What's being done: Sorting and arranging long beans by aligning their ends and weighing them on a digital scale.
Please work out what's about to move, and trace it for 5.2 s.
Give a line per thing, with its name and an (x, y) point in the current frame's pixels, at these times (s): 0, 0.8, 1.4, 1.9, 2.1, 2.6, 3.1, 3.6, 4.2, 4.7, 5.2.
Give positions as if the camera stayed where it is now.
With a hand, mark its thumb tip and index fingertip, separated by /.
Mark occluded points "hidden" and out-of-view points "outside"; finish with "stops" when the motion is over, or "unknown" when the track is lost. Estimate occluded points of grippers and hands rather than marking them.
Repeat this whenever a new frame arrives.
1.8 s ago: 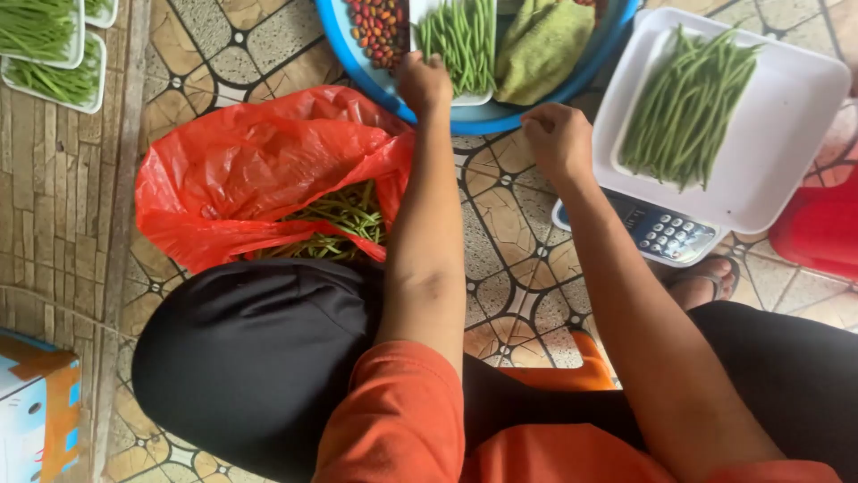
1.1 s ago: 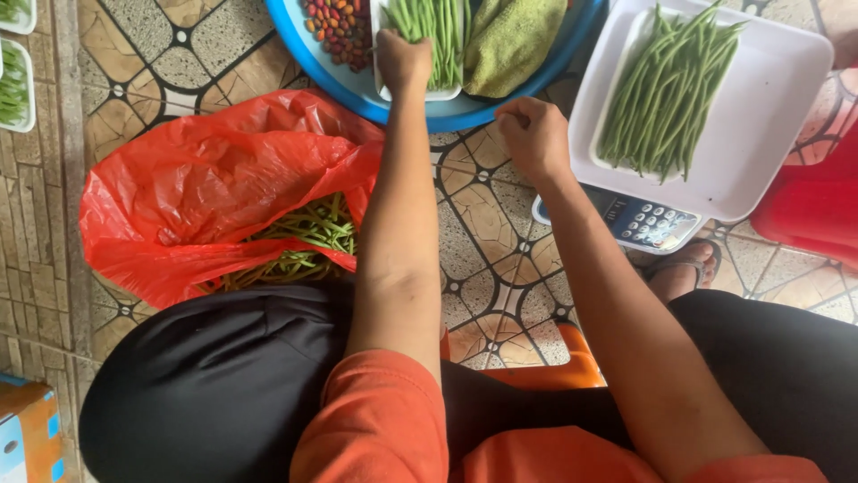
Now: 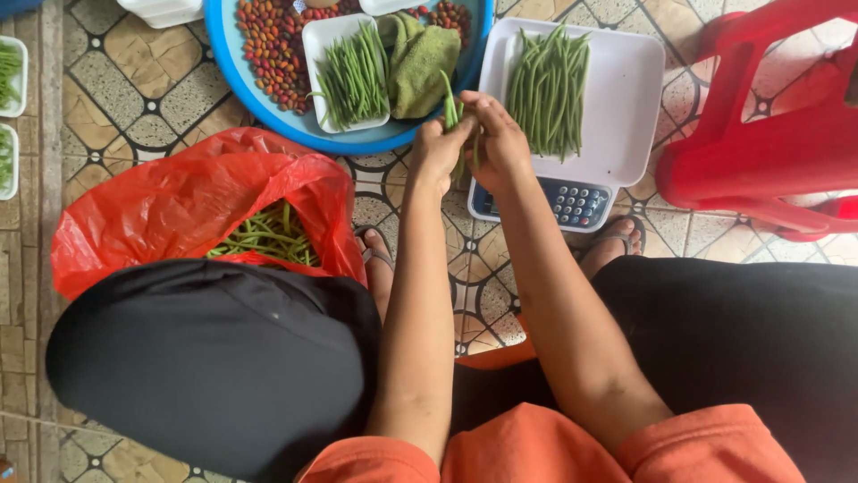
small bunch of green beans: (453, 118) (467, 133) (512, 131) (474, 136) (476, 139) (472, 136) (469, 136) (469, 135) (478, 141) (491, 130) (429, 192)
single green bean: hidden hidden hidden hidden hidden hidden hidden hidden (432, 136) (291, 90) (304, 91)
left hand: (479, 118)/(474, 124) (472, 130)/(466, 113) (459, 135)/(464, 127) (451, 119)/(444, 114) (435, 105)/(437, 113) (447, 121)/(440, 102) (453, 122)/(444, 102) (461, 119)/(452, 107) (435, 120)/(428, 120) (307, 89)/(307, 93) (327, 106)/(323, 100)
right hand: (479, 100)/(464, 91) (480, 105)/(466, 94) (547, 78)/(530, 77) (449, 130)/(454, 126) (457, 121)/(457, 120) (460, 120)/(462, 116) (451, 125)/(458, 120) (454, 122)/(458, 122) (455, 128)/(454, 125) (470, 115)/(462, 121) (415, 189)/(407, 192)

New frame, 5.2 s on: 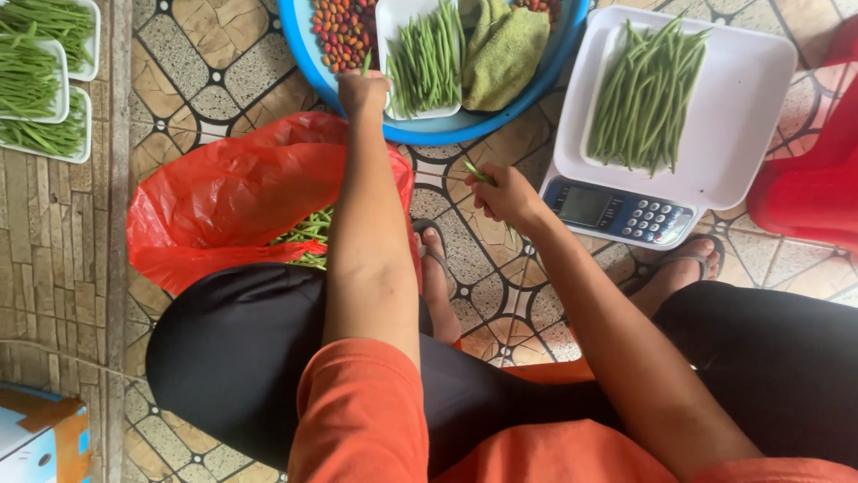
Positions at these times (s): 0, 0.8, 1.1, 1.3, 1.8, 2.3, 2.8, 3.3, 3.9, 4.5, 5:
small bunch of green beans: (492, 192) (495, 184) (498, 185) (501, 184) (502, 183) (501, 181) (536, 140) hidden hidden hidden hidden
large handful of green beans: (409, 64) (409, 64) (409, 64) (409, 64) (418, 45) (403, 44) (430, 45) (530, 123) (672, 134) (738, 165) (834, 163)
left hand: (386, 83)/(383, 77) (412, 53)/(393, 77) (441, 67)/(409, 80) (434, 75)/(415, 81) (429, 68)/(417, 78) (412, 46)/(392, 57) (463, 44)/(448, 44) (527, 125)/(533, 110) (607, 126)/(609, 120) (669, 112)/(666, 105) (587, 84)/(589, 77)
right hand: (477, 187)/(468, 189) (481, 179)/(474, 182) (485, 179)/(477, 181) (487, 179)/(478, 181) (490, 176)/(480, 178) (490, 176)/(481, 179) (535, 113)/(520, 113) (537, 96)/(511, 94) (611, 93)/(605, 93) (705, 97)/(685, 89) (809, 79)/(811, 72)

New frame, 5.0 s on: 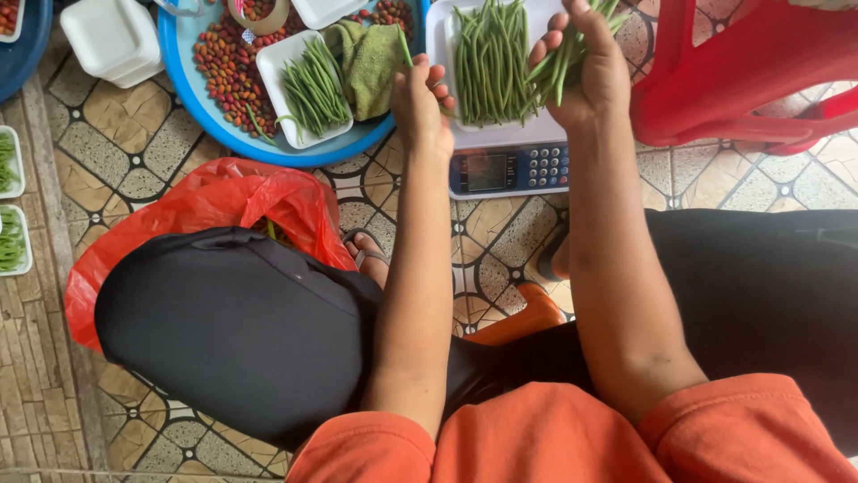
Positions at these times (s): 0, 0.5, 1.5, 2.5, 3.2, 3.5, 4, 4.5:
large handful of green beans: (572, 51) (493, 67) (519, 64) (577, 91) (566, 88) (565, 85) (551, 86) (535, 89)
single green bean: (405, 48) (413, 78) (425, 60) (460, 84) hidden hidden hidden hidden
left hand: (424, 65)/(426, 60) (439, 70)/(453, 70) (443, 66)/(446, 56) (463, 82)/(448, 70) (501, 77)/(496, 76) (498, 82)/(494, 79) (522, 84)/(520, 79) (509, 78)/(510, 76)
right hand: (568, 4)/(572, 0) (468, 54)/(472, 59) (504, 42)/(503, 51) (559, 81)/(562, 77) (546, 80)/(555, 81) (543, 83)/(553, 84) (527, 84)/(536, 87) (509, 83)/(517, 78)

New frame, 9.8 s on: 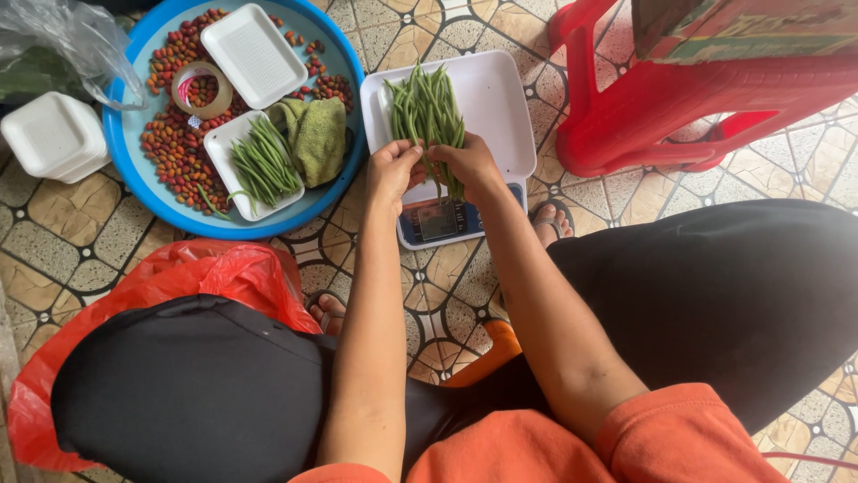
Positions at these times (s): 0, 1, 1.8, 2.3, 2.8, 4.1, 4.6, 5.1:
large handful of green beans: (445, 152) (504, 142) (476, 122) (464, 129) (482, 125) (490, 131) stops
left hand: (422, 146)/(423, 142) (402, 149)/(397, 144) (416, 128)/(411, 124) (422, 130)/(417, 130) (400, 125)/(403, 124) (417, 140)/(414, 147) (399, 131)/(396, 132) (411, 127)/(411, 128)
right hand: (429, 151)/(434, 148) (485, 137)/(491, 130) (465, 129)/(467, 123) (450, 132)/(458, 128) (460, 120)/(464, 119) (471, 123)/(474, 126) stops

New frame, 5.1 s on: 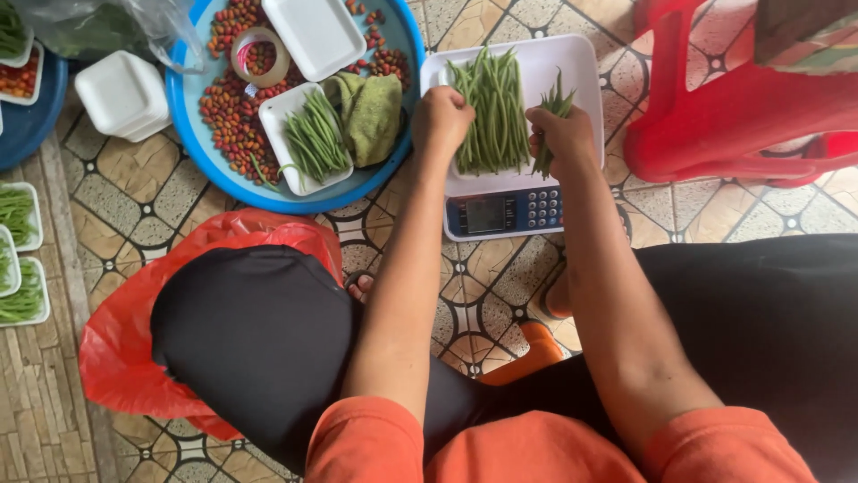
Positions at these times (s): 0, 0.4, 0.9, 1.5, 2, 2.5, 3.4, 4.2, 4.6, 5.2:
large handful of green beans: (551, 123) (550, 123) (553, 125) (536, 112) (514, 121) (496, 115) (478, 107) (453, 97) (403, 114) (350, 158)
left hand: (468, 109)/(468, 110) (479, 116)/(476, 118) (456, 84)/(461, 96) (528, 118)/(515, 129) (509, 129)/(510, 128) (521, 124)/(516, 110) (500, 104)/(489, 106) (470, 91)/(475, 79) (408, 108)/(418, 99) (358, 148)/(369, 146)
right hand: (529, 112)/(538, 118) (527, 112)/(537, 120) (540, 104)/(542, 107) (535, 100)/(539, 87) (514, 111)/(500, 93) (523, 87)/(484, 88) (497, 113)/(506, 123) (526, 99)/(532, 102) (464, 113)/(463, 102) (387, 150)/(380, 148)

